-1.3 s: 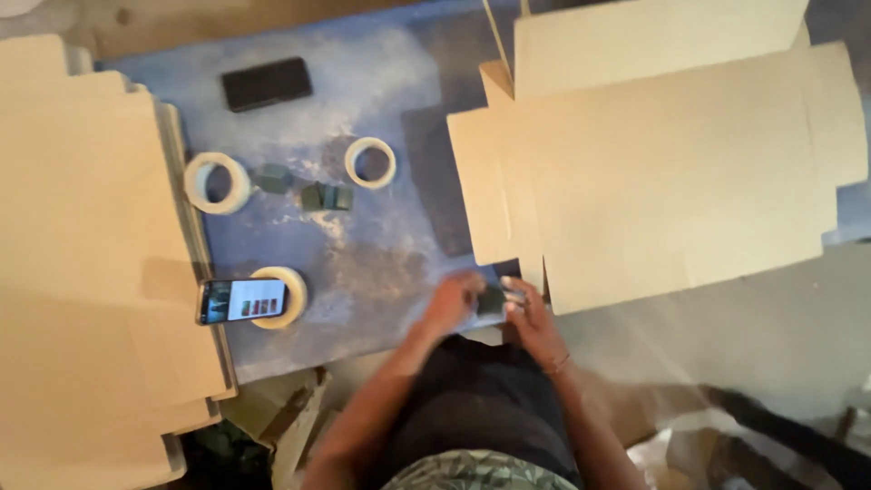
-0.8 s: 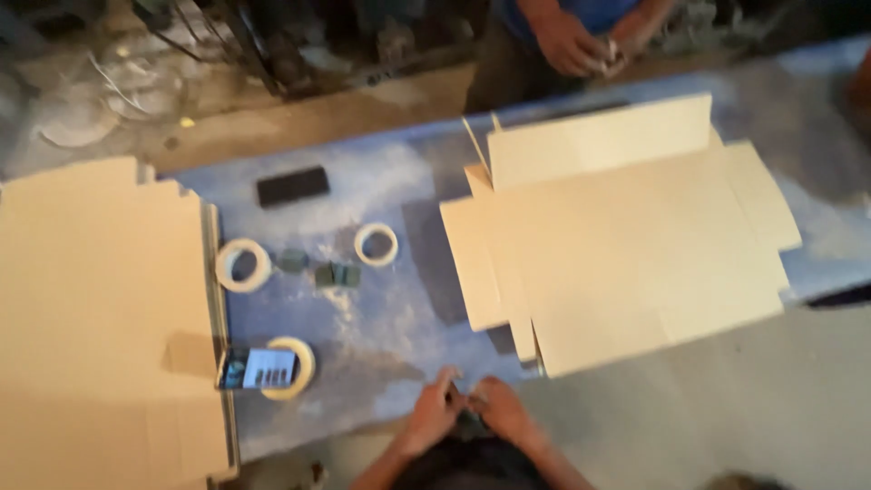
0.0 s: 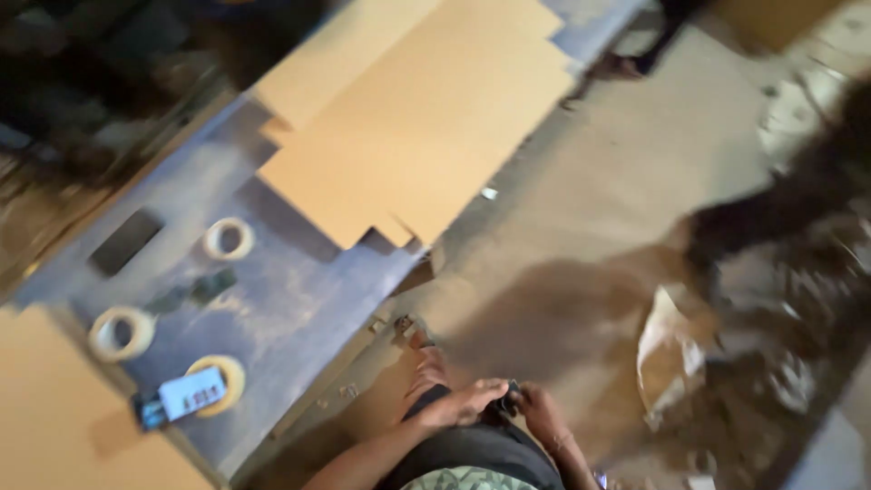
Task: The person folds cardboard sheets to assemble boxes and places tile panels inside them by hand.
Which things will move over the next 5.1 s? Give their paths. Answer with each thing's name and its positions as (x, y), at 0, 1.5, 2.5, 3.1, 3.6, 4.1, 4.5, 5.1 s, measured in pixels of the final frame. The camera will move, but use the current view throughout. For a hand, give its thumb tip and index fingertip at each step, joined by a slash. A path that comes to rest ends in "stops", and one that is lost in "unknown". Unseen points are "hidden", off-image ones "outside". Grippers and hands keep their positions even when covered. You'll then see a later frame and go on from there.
die-cut cardboard box sheet: (415, 109) (415, 109) (415, 109) (415, 109) (415, 109) (415, 109) (415, 109) (432, 190)
dark green corner protector: (504, 400) (479, 338) (404, 310) (366, 345) (370, 355) (381, 344) (392, 336) (382, 335)
dark green corner protector: (513, 395) (500, 328) (519, 315) (529, 288) (584, 147) (595, 147) (610, 131) hidden
left hand: (506, 382)/(512, 384) (495, 337)/(493, 330) (390, 307)/(401, 299) (358, 334)/(363, 330) (360, 350)/(368, 347) (371, 340)/(380, 340) (383, 327)/(388, 327) (380, 335)/(361, 330)
right hand: (513, 391)/(512, 396) (503, 340)/(490, 320) (513, 328)/(514, 314) (525, 288)/(527, 269) (579, 149)/(581, 143) (593, 159)/(594, 159) (606, 141)/(615, 132) (575, 131)/(586, 115)

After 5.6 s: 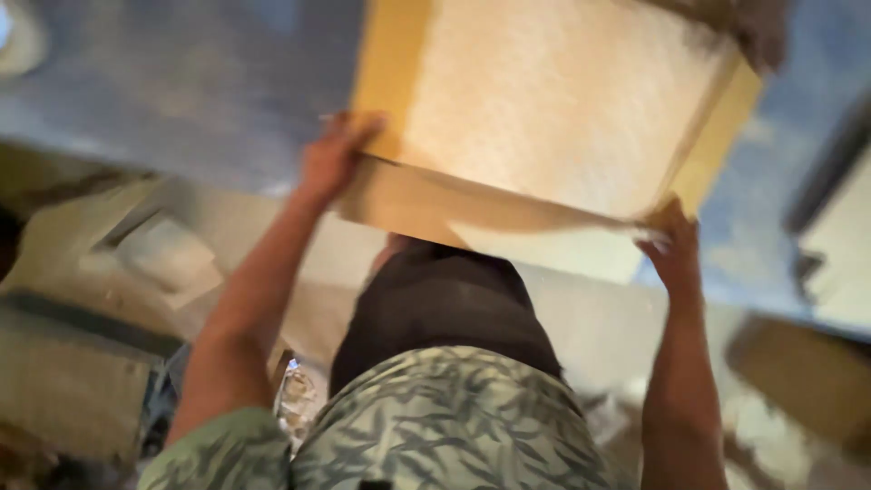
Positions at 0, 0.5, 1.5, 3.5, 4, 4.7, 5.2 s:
die-cut cardboard box sheet: (544, 109) (687, 115) (633, 96) hidden hidden hidden hidden
die-cut cardboard box sheet: hidden hidden hidden hidden outside (480, 119) (510, 161)
lattice-patterned tile panel: (558, 95) (532, 112) (498, 98) hidden hidden hidden hidden
left hand: (361, 152)/(377, 121) (343, 142)/(339, 108) (440, 146)/(371, 133) unknown
right hand: (640, 236)/(671, 201) (640, 224)/(675, 189) (617, 215)/(656, 205) (344, 127)/(362, 86) (416, 159)/(444, 112) (475, 233)/(466, 248) (496, 229)/(459, 242)

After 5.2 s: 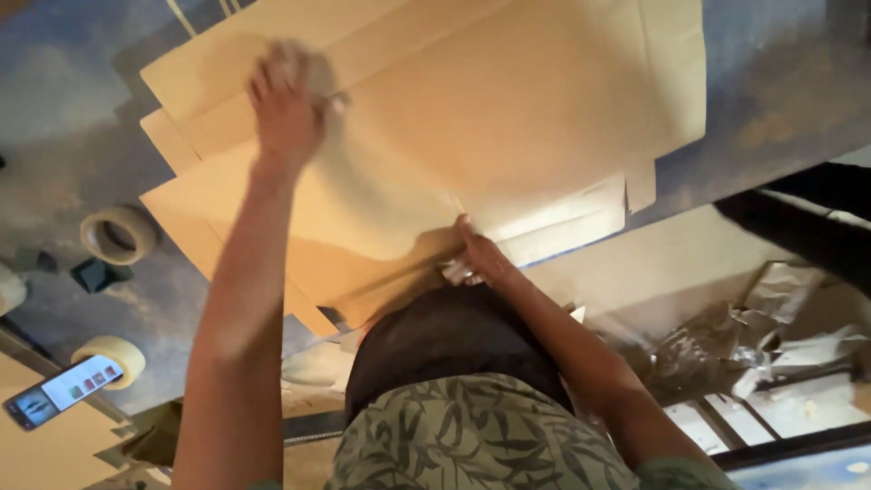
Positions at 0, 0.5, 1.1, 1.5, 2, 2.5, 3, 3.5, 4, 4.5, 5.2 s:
die-cut cardboard box sheet: (435, 143) (454, 131) (459, 75) (472, 61) (440, 10) stops
dark green corner protector: (93, 275) (93, 275) (93, 275) (93, 275) (93, 275) (93, 275) (93, 275) (93, 275) (202, 341) (261, 389) (257, 358)
dark green corner protector: (117, 274) (117, 274) (117, 274) (117, 274) (117, 274) (117, 274) (117, 274) (90, 196) (212, 326) (266, 368) (268, 371)
left hand: (332, 108)/(310, 58) (314, 77)/(306, 52) (399, 316)/(401, 292) (373, 423)/(373, 402) (298, 455)/(295, 438) (241, 430)/(244, 424) (179, 420)/(186, 404) (185, 416)/(187, 398) (204, 358)/(221, 337) (262, 354)/(296, 332) (248, 353)/(273, 343)
right hand: (467, 216)/(455, 242) (478, 213)/(467, 246) (464, 195)/(460, 205) (450, 225)/(457, 221) (324, 294)/(328, 278) (191, 234)/(175, 210) (164, 172)/(103, 158) (154, 151)/(146, 143) (243, 304)/(250, 304) (274, 365)/(277, 359) (304, 359)/(296, 349)

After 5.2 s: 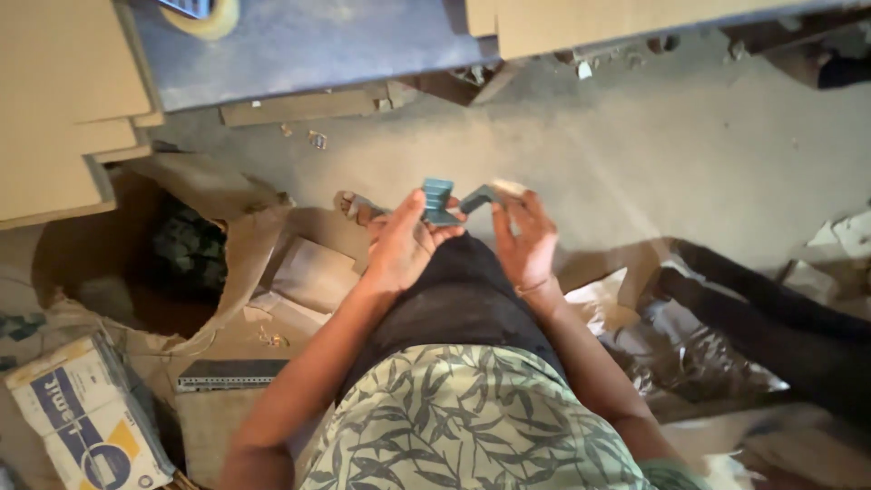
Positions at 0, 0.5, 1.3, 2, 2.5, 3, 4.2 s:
dark green corner protector: (437, 201) (459, 222) (413, 183) (284, 236) (391, 181) (334, 182) (279, 88)
dark green corner protector: (478, 199) (479, 229) (418, 204) (524, 301) (539, 235) (550, 237) outside
left hand: (421, 198)/(447, 194) (455, 214)/(462, 202) (408, 177)/(420, 167) (297, 232)/(291, 223) (394, 188)/(394, 176) (344, 187)/(339, 174) (282, 71)/(281, 77)
right hand: (499, 205)/(498, 188) (479, 233)/(477, 212) (426, 189)/(413, 182) (519, 299)/(519, 290) (535, 226)/(532, 238) (541, 231)/(544, 236) outside

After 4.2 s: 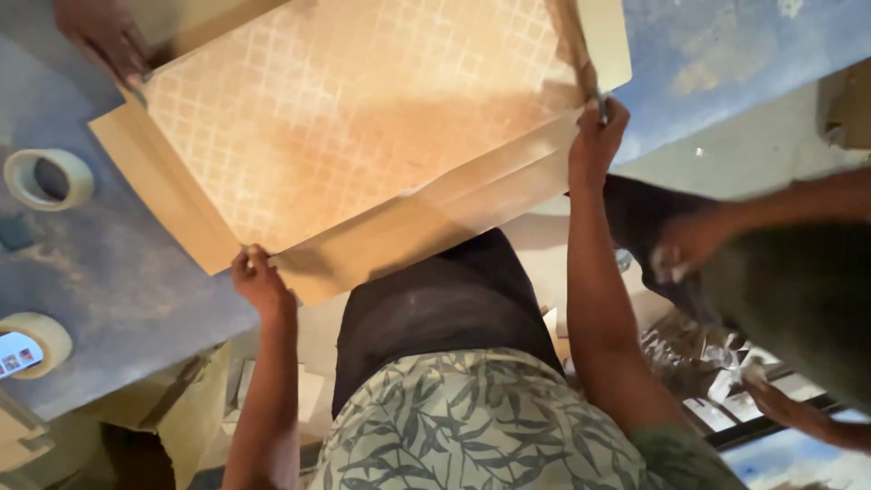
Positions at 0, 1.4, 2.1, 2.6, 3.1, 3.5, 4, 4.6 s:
die-cut cardboard box sheet: (367, 122) (408, 94) (419, 106) (410, 117) (395, 128) (384, 127) (409, 122) (406, 125)
lattice-patterned tile panel: (361, 102) (361, 102) (382, 106) (393, 118) (407, 117) (406, 112) (418, 113) (393, 131)
dark green corner protector: (253, 256) (277, 219) (300, 212) hidden hidden hidden hidden hidden
left hand: (254, 247)/(254, 249) (283, 226)/(229, 244) (305, 212)/(298, 207) (296, 227)/(281, 199) (258, 277)/(251, 250) (377, 222)/(329, 236) (391, 201)/(342, 214) (426, 199)/(382, 195)
right hand: (579, 105)/(589, 105) (595, 105)/(592, 101) (605, 101)/(608, 75) (581, 123)/(579, 81) (577, 169)/(570, 125) (555, 188)/(551, 178) (562, 164)/(605, 117) (472, 199)/(454, 178)

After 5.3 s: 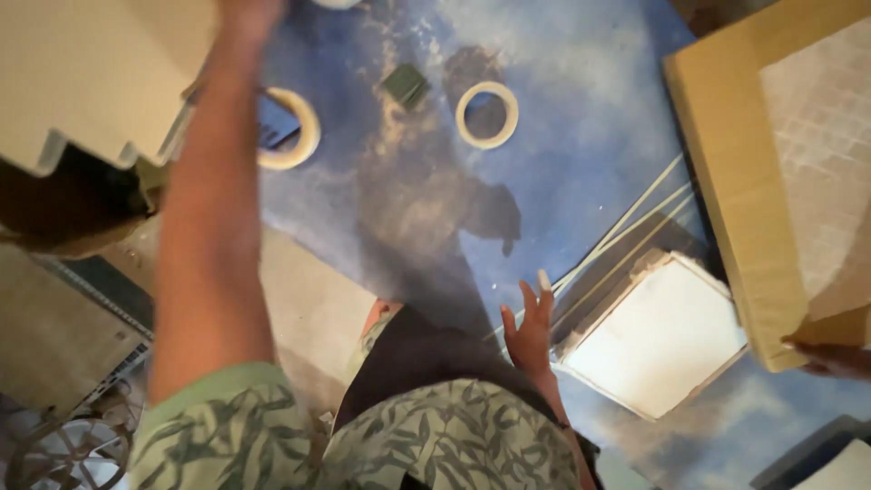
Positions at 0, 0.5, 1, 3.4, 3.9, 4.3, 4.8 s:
die-cut cardboard box sheet: hidden hidden outside (758, 372) (616, 306) (610, 302) (622, 314)
right hand: (508, 308)/(529, 283) (520, 278)/(543, 256) (521, 271)/(544, 248) (725, 384)/(724, 367) (579, 387)/(575, 386) (580, 350)/(552, 365) (582, 368)/(535, 371)

